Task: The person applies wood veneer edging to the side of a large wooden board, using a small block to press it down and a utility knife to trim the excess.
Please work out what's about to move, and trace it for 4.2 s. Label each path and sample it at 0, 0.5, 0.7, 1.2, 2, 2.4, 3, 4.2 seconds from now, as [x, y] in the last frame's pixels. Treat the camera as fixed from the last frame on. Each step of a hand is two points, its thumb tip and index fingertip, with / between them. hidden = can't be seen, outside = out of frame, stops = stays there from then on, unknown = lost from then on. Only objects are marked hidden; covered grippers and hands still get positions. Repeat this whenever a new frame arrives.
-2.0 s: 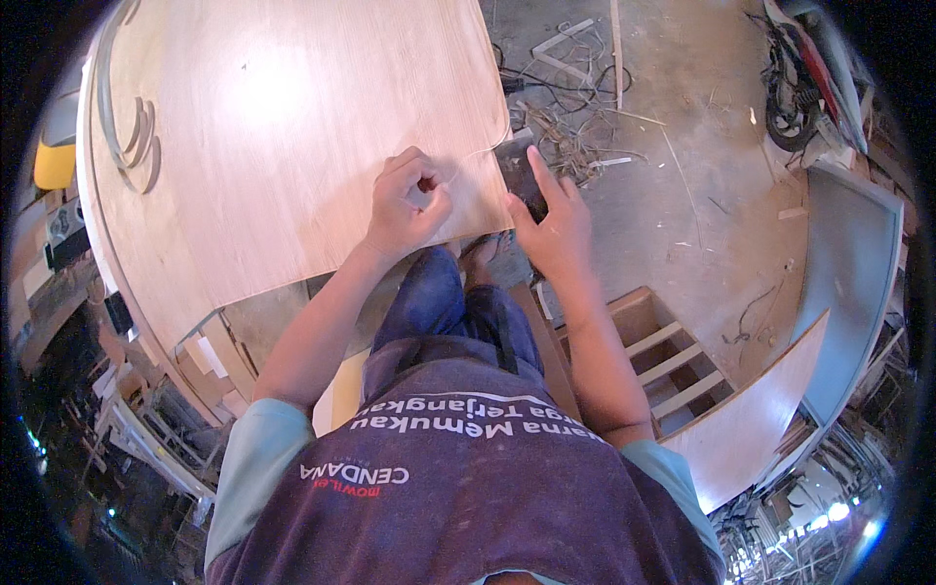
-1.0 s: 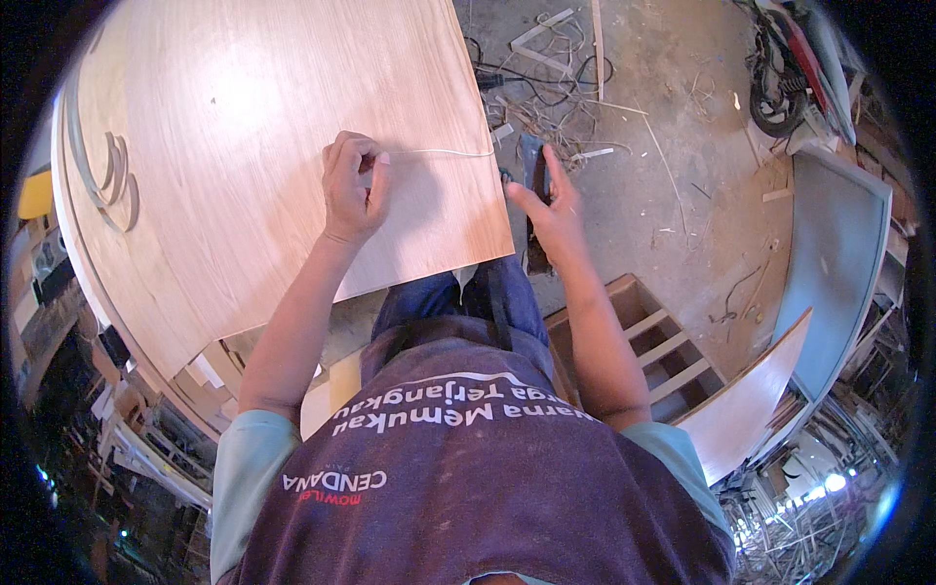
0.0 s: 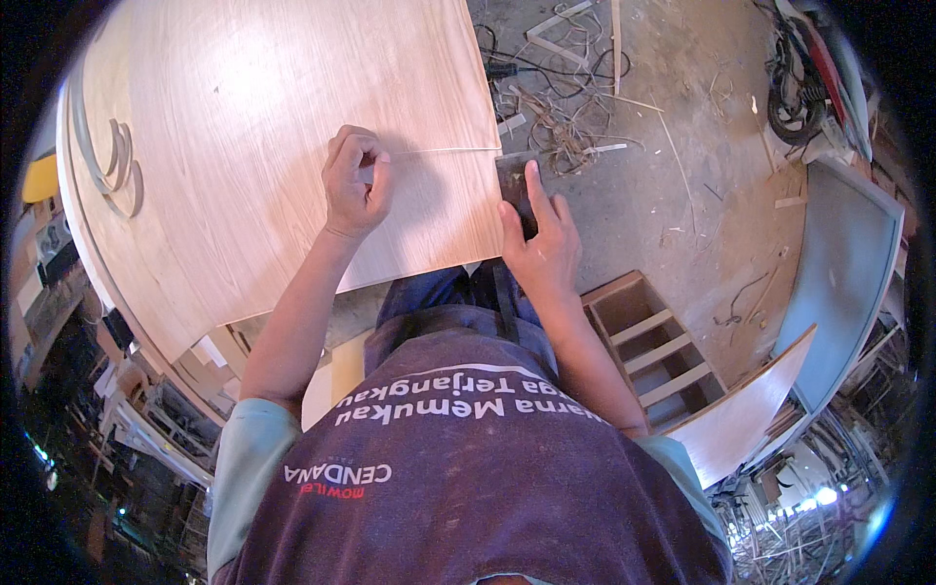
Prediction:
dark flat metal blade block: [519, 197] [514, 183] [508, 177] [510, 177] [506, 145] [499, 120] [486, 47] [544, 104]
thin pale veneer strip: [445, 151] [441, 149] [439, 141] [490, 115] [490, 115] [490, 115] [490, 115] hidden
left hand: [384, 155]/[376, 155] [380, 163]/[373, 163] [375, 167]/[368, 168] [296, 91]/[259, 72] [305, 87]/[264, 63] [303, 84]/[264, 61] [304, 86]/[265, 64] [313, 88]/[264, 67]
right hand: [506, 212]/[531, 164] [500, 196]/[525, 147] [495, 188]/[519, 138] [495, 181]/[519, 131] [490, 152]/[516, 107] [485, 118]/[508, 73] [467, 42]/[492, 4] [525, 114]/[544, 60]

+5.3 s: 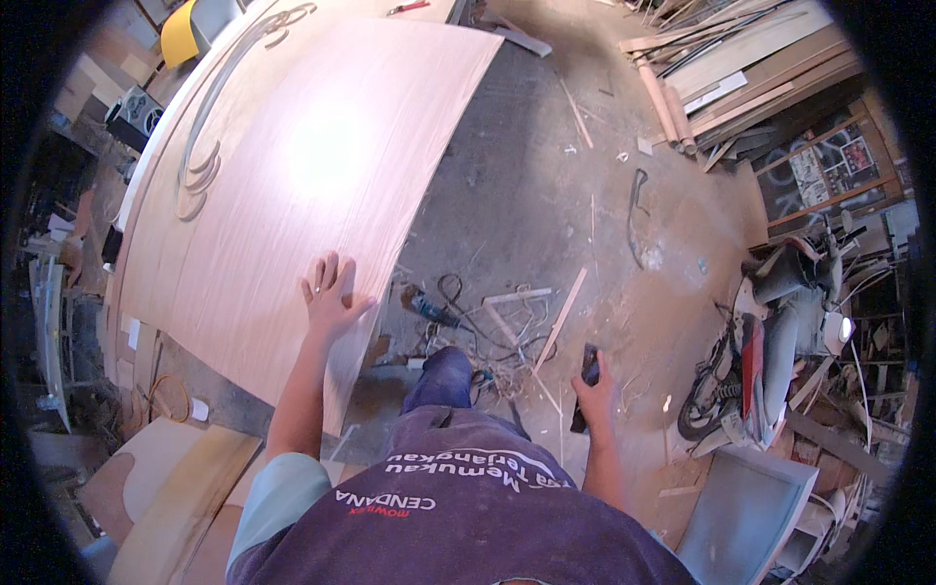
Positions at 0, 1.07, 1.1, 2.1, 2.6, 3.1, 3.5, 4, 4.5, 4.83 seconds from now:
dark flat metal blade block: [588, 377] [623, 180] [624, 173] [545, 29] [510, 33] [505, 34] [507, 34] [511, 38] [504, 39] [482, 27]
left hand: [372, 304]/[349, 262] [448, 74]/[416, 64] [454, 70]/[421, 59] [476, 44]/[436, 49] [516, 60]/[490, 55] [507, 60]/[480, 56] [506, 59]/[480, 56] [507, 56]/[482, 59] [506, 60]/[481, 56] [507, 47]/[490, 47]
right hand: [573, 379]/[601, 352] [629, 165]/[617, 174] [629, 157]/[618, 167] [541, 29]/[531, 32] [519, 32]/[501, 31] [514, 33]/[498, 34] [517, 34]/[501, 35] [523, 37]/[503, 36] [516, 41]/[496, 38] [498, 29]/[472, 23]

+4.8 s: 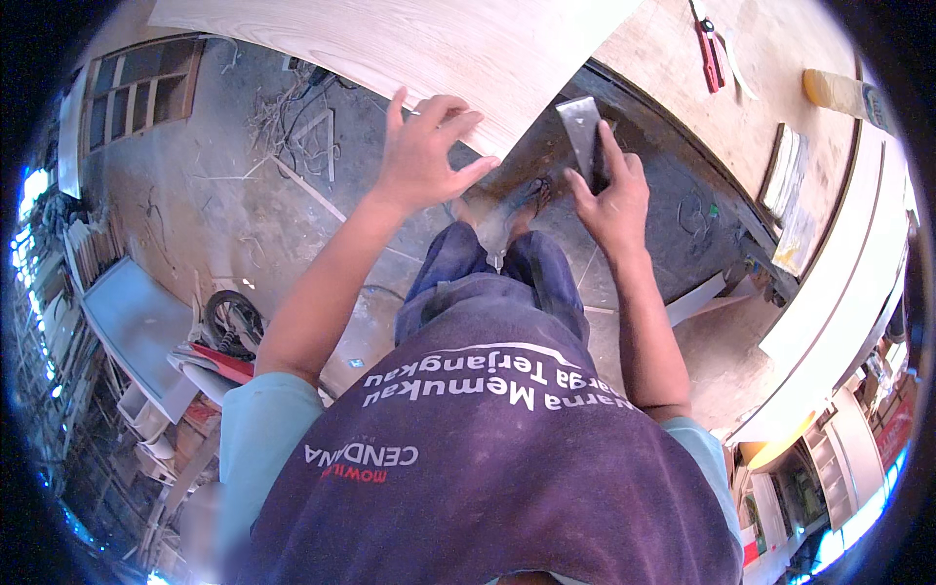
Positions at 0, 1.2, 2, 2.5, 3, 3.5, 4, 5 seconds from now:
dark flat metal blade block: [585, 142] [523, 197] [511, 185] [511, 167] [504, 172] [501, 171] [491, 162] [486, 146]
long curling veneer strip: hidden hidden hidden [466, 136] [476, 136] [462, 130] [455, 119] [434, 93]
left hand: [483, 160]/[479, 121] [481, 148]/[478, 143] [483, 142]/[477, 136] [469, 115]/[460, 114] [471, 108]/[467, 104] [455, 98]/[458, 95] [458, 79]/[450, 80] [428, 43]/[417, 45]
right hand: [572, 174]/[601, 125] [528, 231]/[536, 182] [516, 217]/[518, 172] [511, 198]/[519, 153] [502, 209]/[508, 163] [499, 204]/[505, 160] [486, 193]/[493, 148] [490, 179]/[478, 133]

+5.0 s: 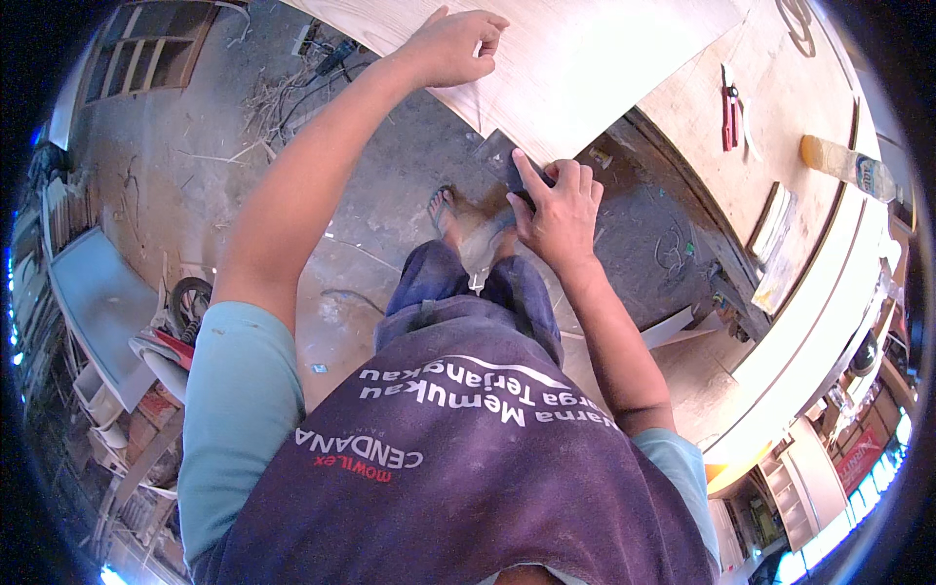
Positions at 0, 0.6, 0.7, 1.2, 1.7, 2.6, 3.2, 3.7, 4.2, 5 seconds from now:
dark flat metal blade block: [518, 167] [513, 158] [512, 155] [507, 134] [490, 145] [497, 125] [548, 77] [558, 68] stops
red utility knife: [728, 116] [728, 116] [728, 116] [728, 116] [728, 116] [728, 116] [728, 116] [719, 109] [532, 250] [462, 141]
long curling veneer strip: [481, 105] [481, 102] [477, 99] [468, 89] [468, 79] [426, 39] [418, 42] [417, 94] stops
left hand: [484, 55]/[473, 55] [493, 56]/[514, 33] [494, 51]/[511, 32] [495, 27]/[490, 22] [495, 21]/[509, 4] outside [412, 4]/[398, 0] outside outside outside
right hand: [519, 199]/[519, 153] [511, 192]/[513, 147] [513, 186]/[513, 142] [513, 170]/[514, 122] [501, 182]/[493, 134] [501, 169]/[502, 122] [556, 81]/[565, 74] [714, 111]/[730, 110] [561, 251]/[566, 251] [459, 140]/[457, 143]

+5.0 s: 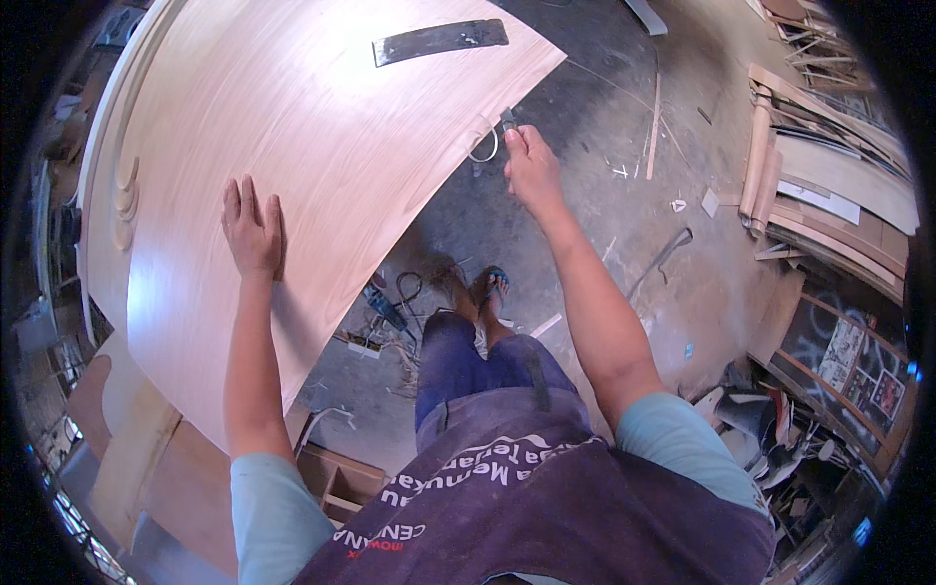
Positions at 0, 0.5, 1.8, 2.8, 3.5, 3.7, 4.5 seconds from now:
red utility knife: [510, 132] [492, 146] [426, 224] [356, 311] [328, 360] [319, 387] [335, 386]
long curling veneer strip: [484, 143] [484, 143] [484, 143] [484, 143] [484, 143] [484, 143] [337, 282]
left hand: [273, 197]/[247, 174] [273, 197]/[247, 176] [282, 191]/[252, 170] [237, 292]/[222, 262] [227, 368]/[203, 345] [229, 368]/[205, 345] [234, 364]/[208, 339]
right hand: [510, 133]/[510, 140] [488, 150]/[496, 157] [421, 232]/[433, 232] [352, 317]/[368, 312] [325, 364]/[338, 359] [311, 385]/[324, 379] [318, 373]/[335, 365]

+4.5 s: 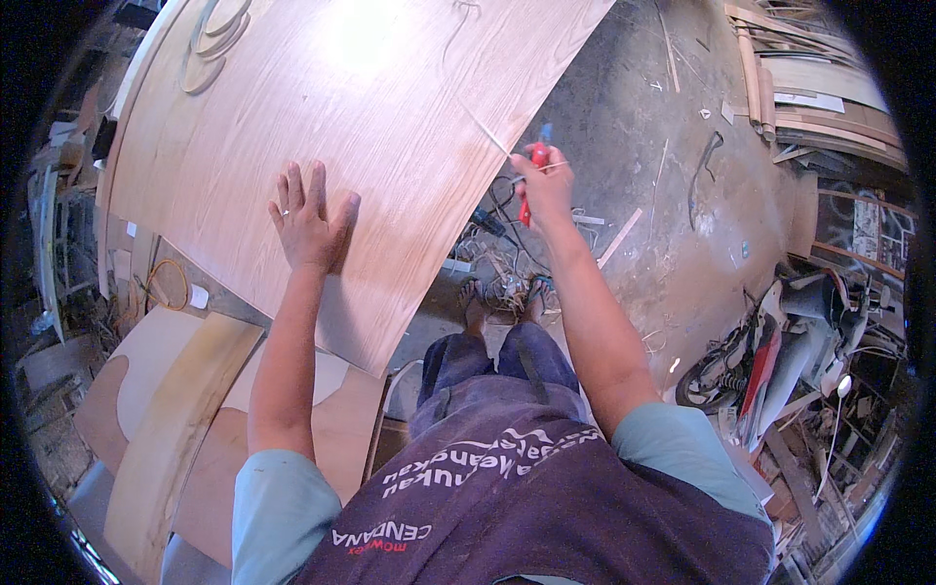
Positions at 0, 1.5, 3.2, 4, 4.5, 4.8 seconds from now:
red utility knife: [535, 168] [511, 169] [516, 174] [575, 264] [574, 95] [470, 44]
right hand: [513, 155]/[528, 151] [516, 166]/[524, 168] [484, 176]/[515, 179] [559, 263]/[568, 251] [587, 80]/[583, 54] outside

